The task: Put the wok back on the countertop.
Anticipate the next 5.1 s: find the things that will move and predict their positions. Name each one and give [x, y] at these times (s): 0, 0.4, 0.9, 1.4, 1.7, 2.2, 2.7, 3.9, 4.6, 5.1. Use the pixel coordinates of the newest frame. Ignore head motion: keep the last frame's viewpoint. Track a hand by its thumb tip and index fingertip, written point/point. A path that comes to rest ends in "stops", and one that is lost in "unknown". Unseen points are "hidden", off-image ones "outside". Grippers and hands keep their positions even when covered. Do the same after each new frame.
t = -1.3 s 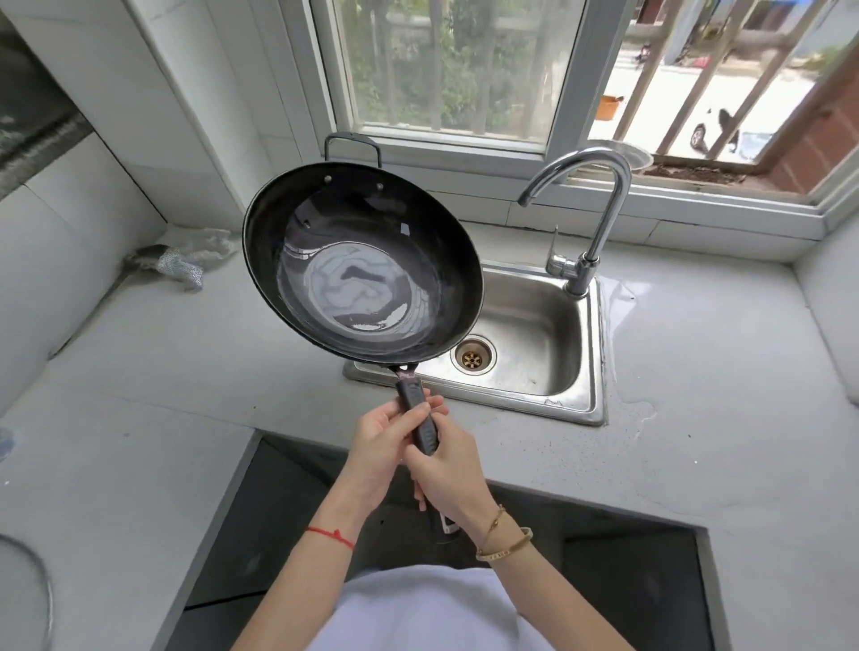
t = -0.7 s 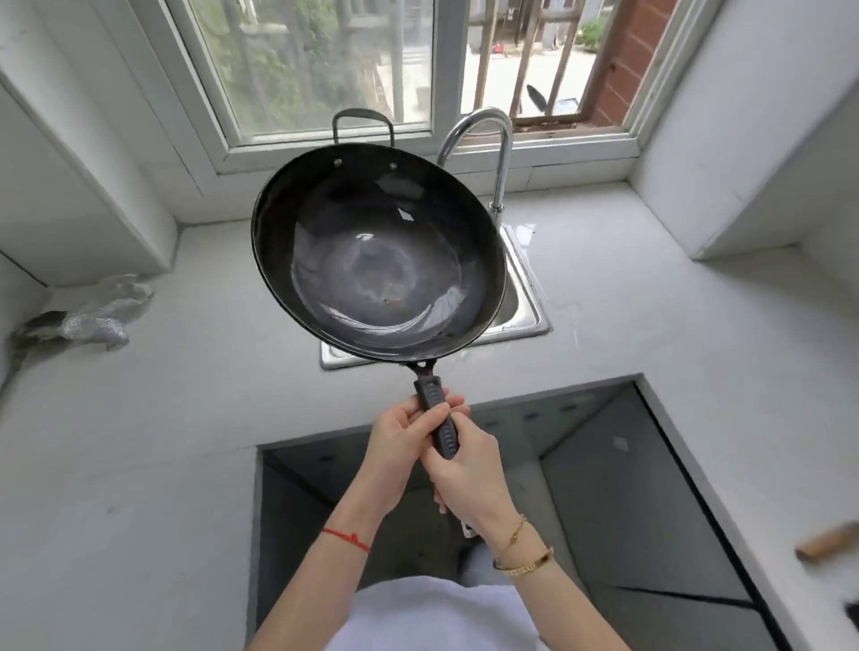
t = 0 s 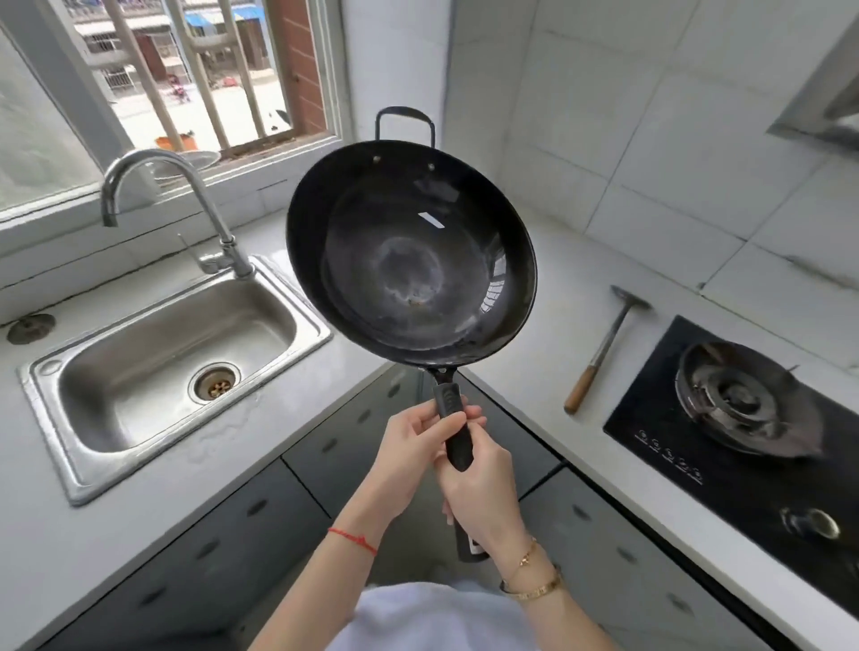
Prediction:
black wok with long handle: [411, 255] [565, 274] [724, 353] outside outside hidden hidden hidden outside outside
left hand: [461, 417]/[467, 405] [575, 439]/[582, 434] [645, 523]/[658, 530] outside outside unknown
right hand: [438, 444]/[437, 422] [546, 458]/[551, 434] [602, 525]/[632, 498] outside outside unknown

